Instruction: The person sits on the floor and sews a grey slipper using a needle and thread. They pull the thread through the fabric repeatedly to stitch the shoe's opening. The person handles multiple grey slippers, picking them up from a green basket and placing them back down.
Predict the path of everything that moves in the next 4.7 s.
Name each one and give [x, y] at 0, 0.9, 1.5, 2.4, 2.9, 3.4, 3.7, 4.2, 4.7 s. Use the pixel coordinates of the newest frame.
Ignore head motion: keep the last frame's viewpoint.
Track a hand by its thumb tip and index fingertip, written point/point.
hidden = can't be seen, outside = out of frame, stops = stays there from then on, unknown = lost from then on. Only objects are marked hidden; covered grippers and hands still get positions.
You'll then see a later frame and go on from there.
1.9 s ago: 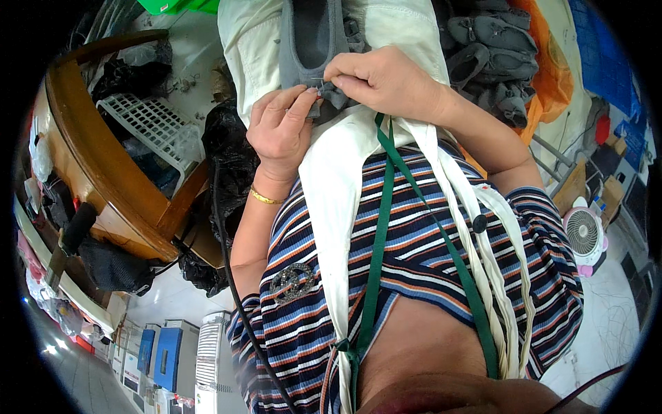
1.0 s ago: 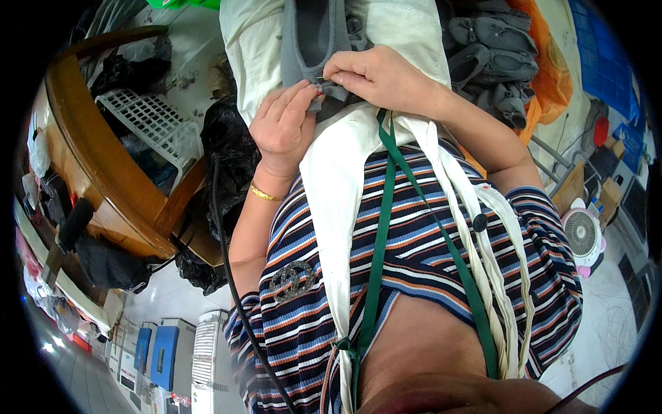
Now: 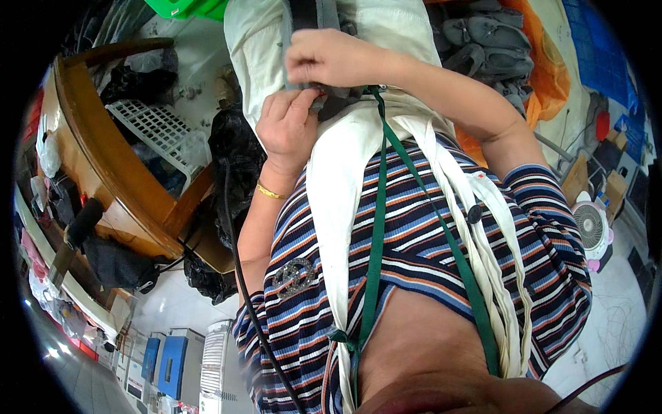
grey slipper with bow: [308, 25] [314, 53] [316, 54] [315, 50] [314, 44] [315, 26] [318, 30] [319, 67] [329, 63]
sewing needle with thread: [289, 79] [322, 87] [322, 88] [310, 87] [309, 85] [295, 85] [288, 69] [274, 35] [293, 20]
left hand: [309, 105]/[315, 93] [313, 99]/[306, 93] [311, 101]/[306, 95] [311, 99]/[302, 90] [309, 106]/[308, 94] [305, 108]/[311, 91] [313, 106]/[315, 93] [308, 107]/[308, 91] [323, 100]/[319, 90]
right hand: [292, 71]/[292, 67] [338, 86]/[331, 81] [342, 90]/[331, 86] [322, 91]/[326, 83] [313, 83]/[318, 74] [305, 82]/[311, 77] [262, 68]/[274, 65] [278, 23]/[282, 37] outside

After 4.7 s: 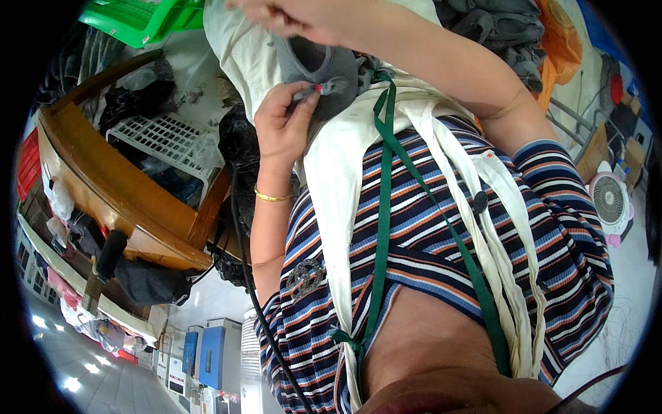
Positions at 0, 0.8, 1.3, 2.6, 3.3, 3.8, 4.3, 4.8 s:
grey slipper with bow: [312, 57] [295, 35] [215, 42] [283, 74] [284, 74] [287, 74] [285, 63] [285, 65]
sewing needle with thread: [243, 37] outside outside [263, 35] [261, 27] [266, 31] outside [272, 45]
left hand: [313, 97]/[307, 87] [304, 103]/[295, 114] [130, 71]/[123, 57] [264, 60]/[252, 52] [268, 67]/[256, 60] [268, 65]/[260, 59] [257, 38]/[256, 50] [247, 46]/[246, 56]
right hand: outside/[247, 4] outside/[266, 12] outside [281, 49]/[270, 36] [277, 55]/[275, 42] [278, 56]/[276, 40] outside [276, 31]/[277, 48]

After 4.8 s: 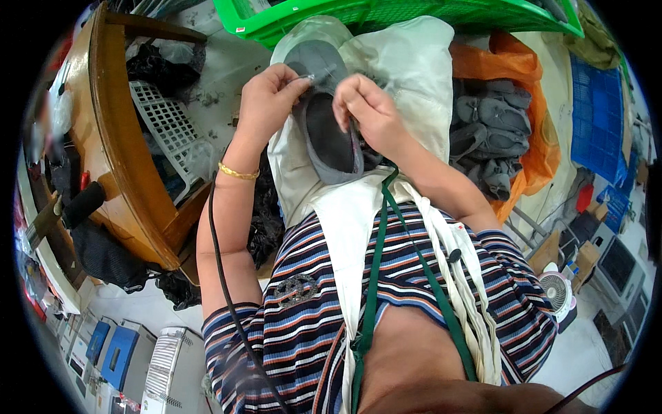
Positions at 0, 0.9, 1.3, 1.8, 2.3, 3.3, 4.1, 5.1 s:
grey slipper with bow: [326, 112] [330, 101] [330, 95] [329, 107] stops
sewing needle with thread: [337, 93] [323, 116] [316, 113] [404, 82] [336, 85] [327, 83] [327, 86] [323, 78]
left hand: [307, 81]/[300, 88] [309, 73]/[309, 62] [333, 69]/[305, 65] [312, 67]/[309, 73] stops
right hand: [347, 85]/[338, 97] [336, 128]/[327, 121] [334, 135]/[317, 123] [409, 104]/[409, 86] [342, 91]/[338, 96] [336, 92]/[334, 93] [335, 93]/[334, 88] [334, 88]/[337, 85]

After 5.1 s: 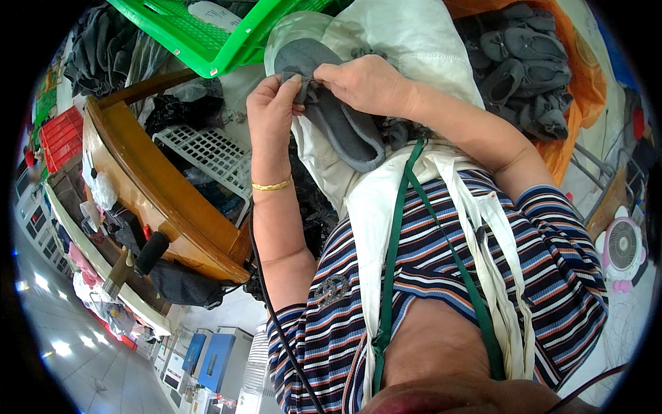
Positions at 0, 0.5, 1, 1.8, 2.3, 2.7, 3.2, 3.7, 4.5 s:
sewing needle with thread: [313, 80] [313, 79] [313, 79] [306, 70] [285, 25] outside [347, 34] [367, 36] hidden
left hand: [296, 77]/[299, 80] [296, 76]/[301, 79] [295, 76]/[301, 80] [298, 76]/[301, 78] [301, 74]/[304, 81] [302, 71]/[302, 79] [298, 82]/[302, 102] [330, 95]/[329, 88] [283, 77]/[283, 60]
right hand: [328, 85]/[330, 80] [327, 84]/[326, 79] [331, 83]/[323, 77] [311, 72]/[315, 64] [288, 31]/[293, 41] outside/[383, 1] [351, 46]/[349, 54] [372, 35]/[368, 32] [341, 60]/[356, 50]

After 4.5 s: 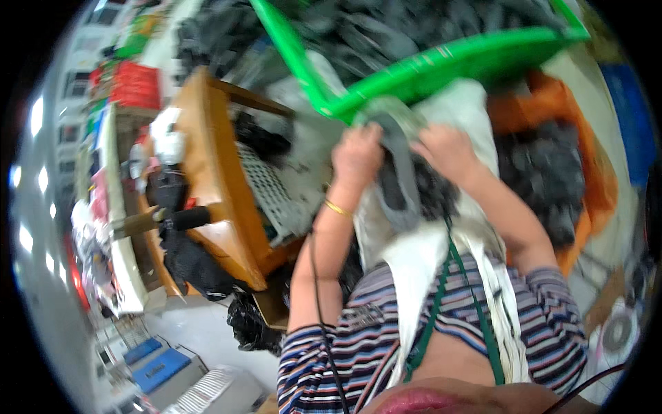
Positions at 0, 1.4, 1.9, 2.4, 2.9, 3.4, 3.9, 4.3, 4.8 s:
grey slipper with bow: [396, 171] [406, 223] [404, 216] stops
sewing needle with thread: hidden [430, 183] [439, 227] [412, 178] [403, 183] [431, 159] [458, 151] [434, 216] [416, 180]
left hand: [371, 145]/[376, 132] [408, 183]/[421, 168] [427, 180]/[409, 185] [408, 186]/[400, 185] [405, 182]/[406, 181] [407, 181]/[397, 186] [410, 177]/[398, 162] [416, 176]/[402, 182] [406, 178]/[406, 184]
right hand: [417, 148]/[429, 144] [436, 184]/[433, 177] [445, 234]/[439, 229] [421, 179]/[422, 176] [412, 182]/[410, 179] [435, 165]/[436, 161] [465, 157]/[458, 155] [440, 223]/[434, 219] [426, 185]/[426, 181]

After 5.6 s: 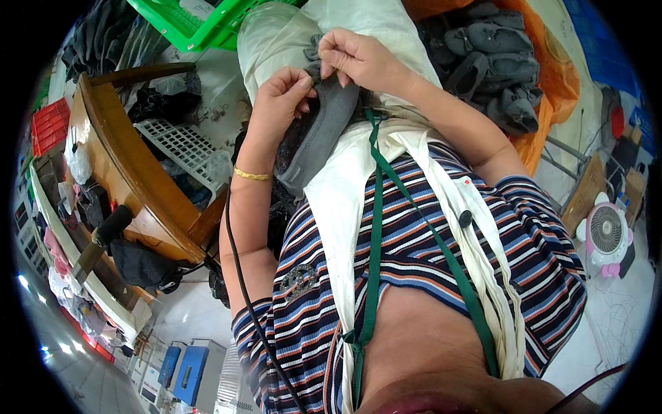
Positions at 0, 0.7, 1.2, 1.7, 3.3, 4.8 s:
grey slipper with bow: [319, 126] [317, 124] [316, 118] [312, 111] [321, 112] [316, 127]
sewing needle with thread: [320, 56] [319, 50] hidden hidden [353, 12] [311, 80]
left hand: [311, 78]/[312, 82] [318, 80]/[313, 74] [312, 73]/[307, 70] [299, 67]/[301, 68] [320, 98]/[315, 100] [324, 119]/[327, 107]
right hand: [326, 59]/[323, 59] [329, 51]/[327, 49] [358, 6]/[366, 3] [383, 86]/[382, 79] [359, 15]/[352, 18] [320, 92]/[327, 84]

